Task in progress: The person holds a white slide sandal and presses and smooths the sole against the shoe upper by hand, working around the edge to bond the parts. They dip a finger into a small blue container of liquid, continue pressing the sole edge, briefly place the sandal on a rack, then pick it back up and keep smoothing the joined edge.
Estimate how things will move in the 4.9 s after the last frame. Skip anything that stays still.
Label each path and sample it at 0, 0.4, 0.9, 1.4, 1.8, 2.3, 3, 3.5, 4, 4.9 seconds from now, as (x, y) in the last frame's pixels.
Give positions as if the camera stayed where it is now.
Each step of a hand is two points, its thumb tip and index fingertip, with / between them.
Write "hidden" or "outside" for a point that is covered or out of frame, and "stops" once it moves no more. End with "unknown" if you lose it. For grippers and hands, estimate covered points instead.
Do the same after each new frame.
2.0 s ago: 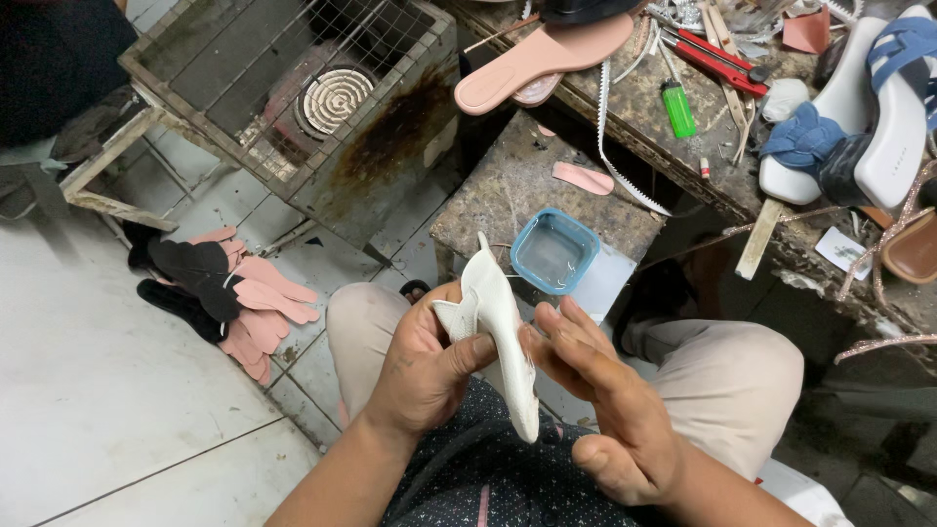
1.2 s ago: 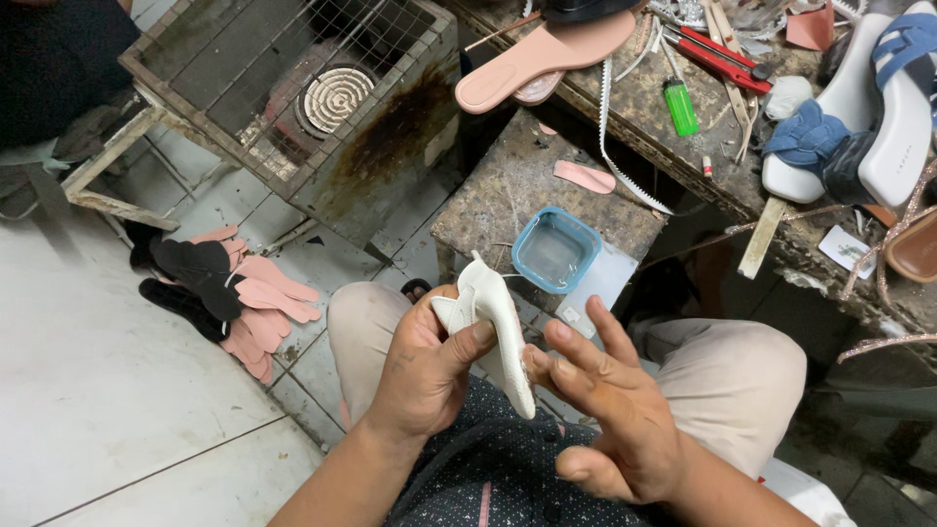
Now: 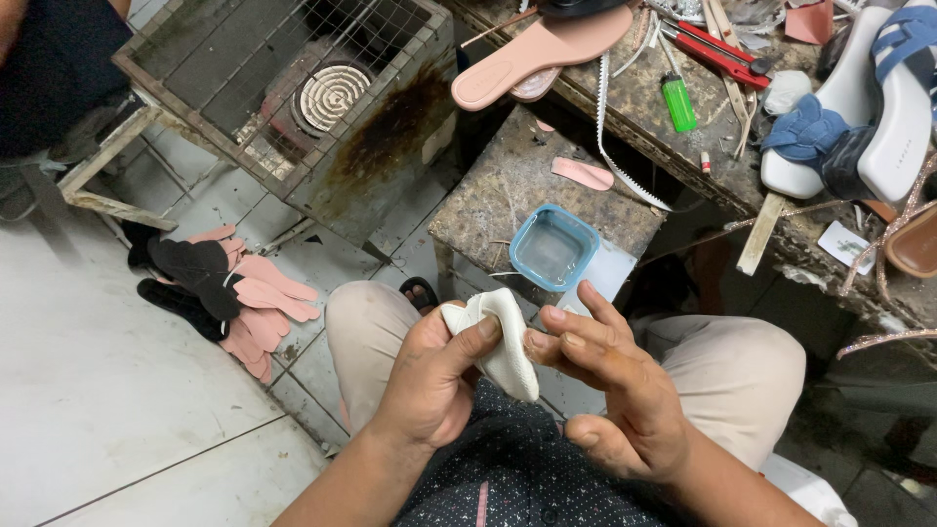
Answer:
white slide sandal with pink underside: (505, 340) (507, 344) (509, 345) (506, 351) (506, 352) (504, 349) (480, 324) (475, 320) (479, 323) (544, 301)
left hand: (483, 320)/(495, 313) (483, 320)/(499, 316) (487, 319)/(508, 310) (487, 318)/(516, 314) (489, 321)/(513, 317) (486, 318)/(511, 313) (474, 332)/(473, 312) (459, 340)/(473, 307) (468, 344)/(477, 318) (530, 391)/(522, 338)
right hand: (571, 432)/(565, 336) (590, 405)/(590, 328) (567, 411)/(573, 324) (580, 397)/(589, 330) (568, 392)/(583, 316) (562, 404)/(568, 334) (583, 460)/(626, 359) (570, 466)/(590, 368) (555, 465)/(575, 376) (598, 318)/(698, 216)

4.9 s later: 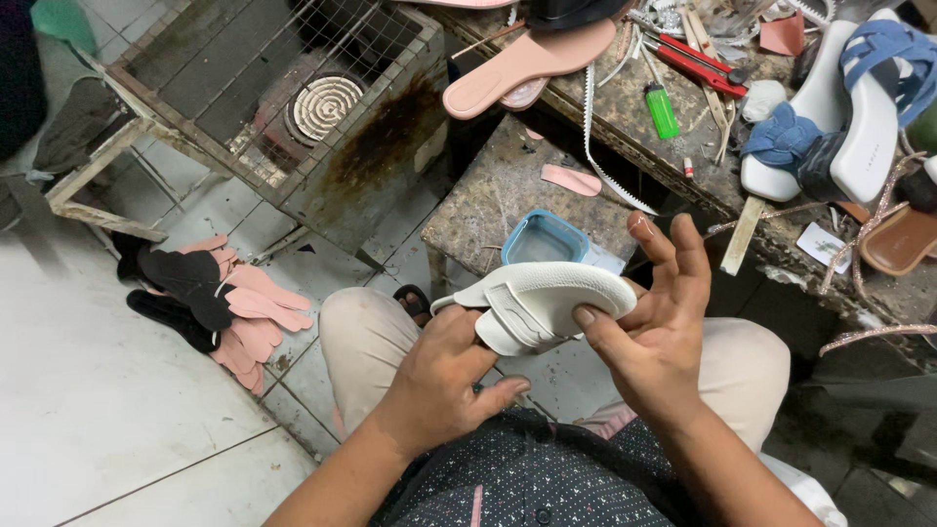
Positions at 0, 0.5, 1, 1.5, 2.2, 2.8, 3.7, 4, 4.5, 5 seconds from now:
white slide sandal with pink underside: (536, 303) (489, 301) (495, 312) (490, 323) (483, 325) (481, 331) (433, 348) (434, 355) (454, 362) (467, 355)
left hand: (523, 392)/(515, 340) (462, 314)/(494, 316) (475, 376)/(502, 345) (462, 394)/(492, 361) (456, 391)/(485, 351) (449, 394)/(481, 352) (393, 338)/(434, 336) (393, 325)/(437, 331) (415, 348)/(461, 349) (437, 387)/(478, 357)
right hand: (588, 319)/(682, 218) (573, 345)/(632, 241) (536, 401)/(611, 271) (572, 396)/(618, 268) (553, 400)/(604, 281) (578, 379)/(614, 282) (542, 307)/(560, 251) (523, 304)/(541, 246) (586, 353)/(593, 270) (546, 405)/(582, 298)

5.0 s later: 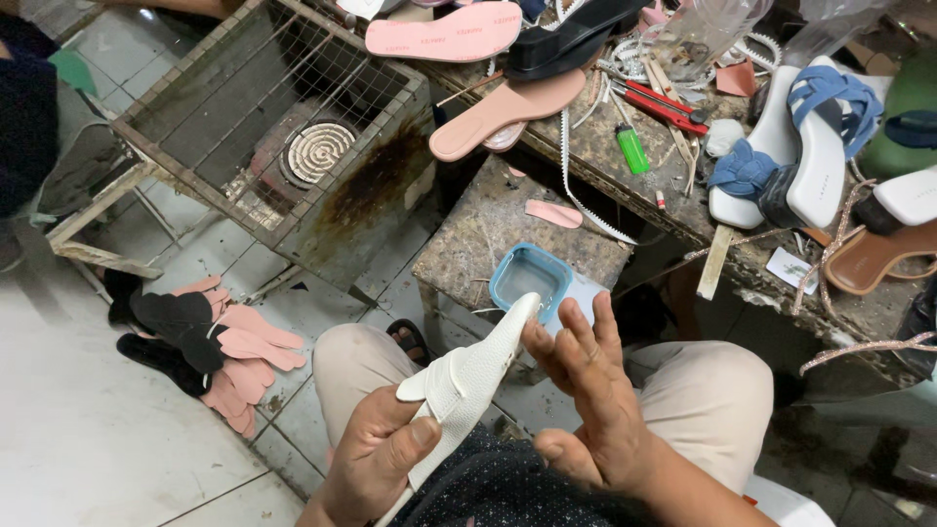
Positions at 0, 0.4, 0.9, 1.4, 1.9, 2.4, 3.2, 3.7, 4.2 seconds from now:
left hand: (431, 422)/(470, 390) (426, 435)/(467, 392) (433, 443)/(472, 396) (430, 436)/(470, 398) (435, 435)/(473, 398) (438, 426)/(476, 396) (440, 428)/(477, 393) (450, 426)/(482, 390) (451, 417)/(481, 389)
right hand: (538, 436)/(566, 328) (582, 415)/(590, 306) (566, 425)/(572, 322) (561, 444)/(555, 357) (568, 428)/(564, 342) (565, 438)/(559, 366) (554, 429)/(556, 365) (536, 413)/(547, 385) (535, 396)/(551, 369)

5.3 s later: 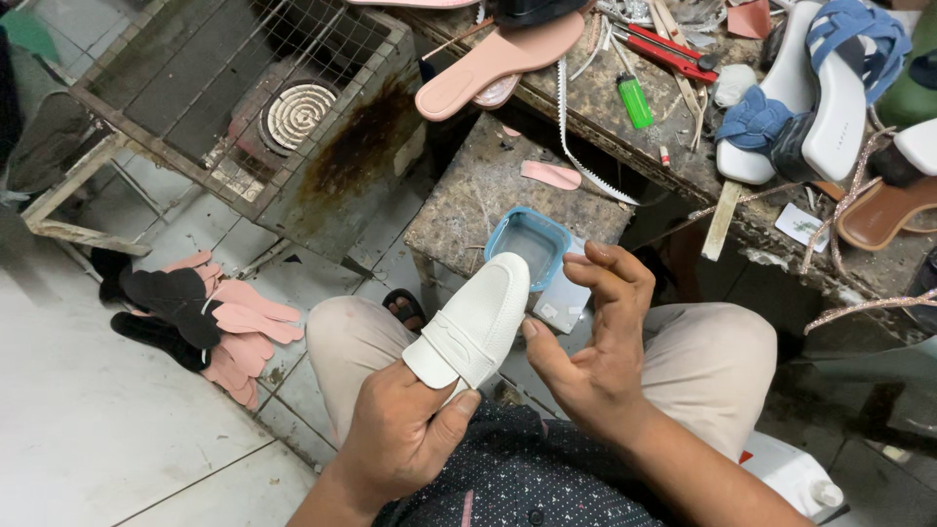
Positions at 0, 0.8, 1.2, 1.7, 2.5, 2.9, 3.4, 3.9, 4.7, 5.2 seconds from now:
white slide sandal with pink underside: (466, 335) (471, 336) (474, 335) (475, 341) (465, 344) (460, 334) (401, 380) (397, 383) (407, 377) (440, 371)
left hand: (471, 392)/(480, 365) (471, 392)/(483, 360) (473, 391)/(487, 362) (469, 390)/(488, 356) (454, 375)/(478, 354) (455, 374)/(472, 352) (365, 379)/(400, 358) (352, 374)/(397, 351) (367, 345)/(417, 341) (401, 339)/(456, 322)
right hand: (530, 326)/(571, 268) (530, 333)/(572, 274) (534, 327)/(575, 267) (534, 330)/(567, 256) (543, 338)/(553, 306) (547, 332)/(545, 318) (549, 327)/(565, 281) (559, 344)/(572, 303) (530, 299)/(531, 257) (563, 390)/(552, 272)

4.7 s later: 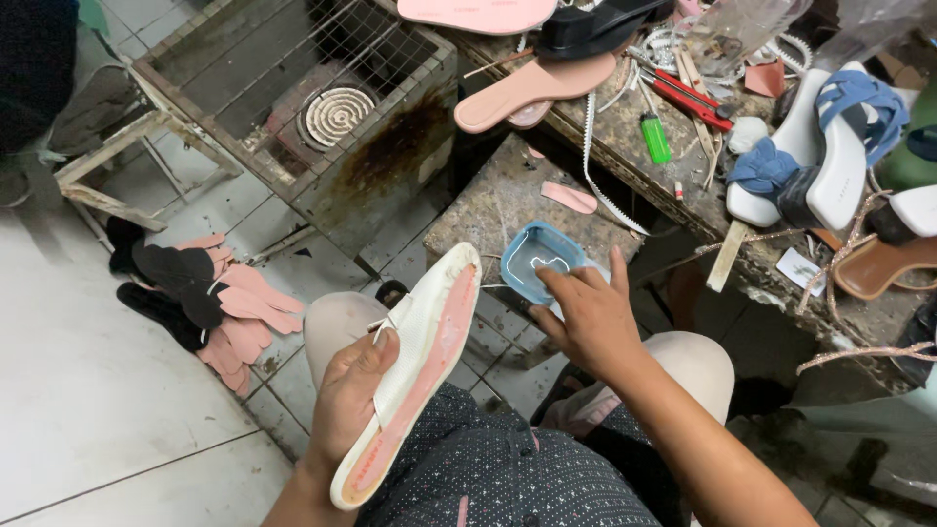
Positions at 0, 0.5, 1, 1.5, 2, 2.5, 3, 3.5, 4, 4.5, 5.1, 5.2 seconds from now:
white slide sandal with pink underside: (413, 369) (449, 364) (465, 365) (468, 361) (469, 366) (471, 368) (470, 368) (466, 381) (468, 378) (471, 367) stops
left hand: (379, 333)/(426, 336) (416, 328)/(468, 320) (434, 370)/(485, 356) (454, 384)/(491, 372) (456, 387)/(492, 374) (461, 389)/(493, 378) (459, 387)/(494, 372) (443, 376)/(481, 372) (440, 364)/(485, 365) (454, 382)/(494, 369) (465, 391)/(498, 382) (464, 391)/(496, 380)
right hand: (536, 314)/(541, 273) (570, 389)/(568, 280) (534, 428)/(569, 313) (573, 395)/(599, 293) (539, 399)/(584, 319) (536, 381)/(580, 325) (538, 379)/(574, 315) (551, 391)/(565, 329) (557, 398)/(576, 316) (544, 404)/(581, 332) (547, 378)/(581, 312) (545, 381)/(578, 317)

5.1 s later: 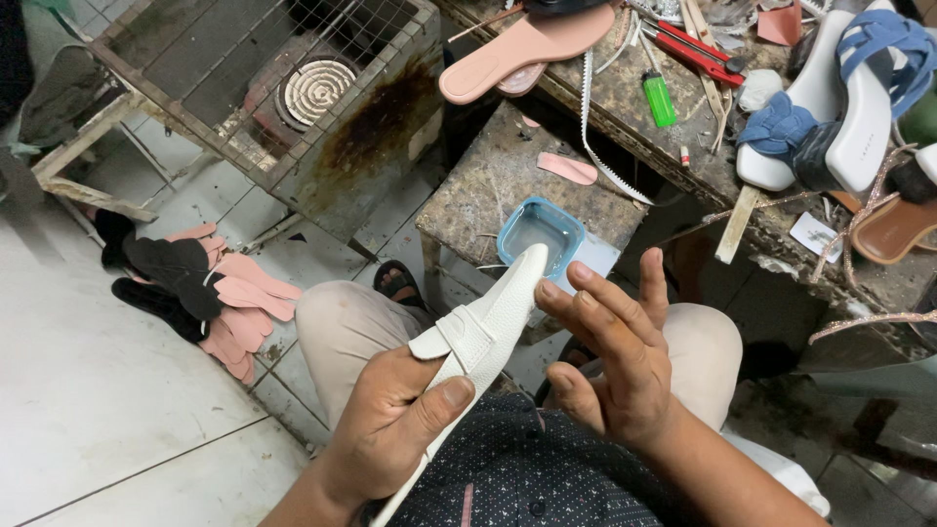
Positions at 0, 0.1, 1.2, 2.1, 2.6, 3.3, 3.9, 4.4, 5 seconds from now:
white slide sandal with pink underside: (471, 357) (471, 356) (472, 355) (469, 354) (478, 350) (468, 370) (454, 362) (414, 346) (467, 339)
left hand: (464, 384)/(499, 371) (462, 384)/(496, 369) (459, 382)/(494, 369) (452, 359)/(494, 351) (469, 372)/(497, 381) (450, 343)/(497, 348) (430, 324)/(474, 321) (370, 302)/(422, 289) (433, 285)/(492, 282)
right hand: (549, 365)/(582, 297) (547, 368)/(579, 303) (552, 355)/(579, 303) (526, 386)/(536, 344) (554, 342)/(574, 316) (543, 353)/(566, 308) (528, 383)/(533, 333) (526, 283)/(543, 227) (565, 348)/(572, 248)

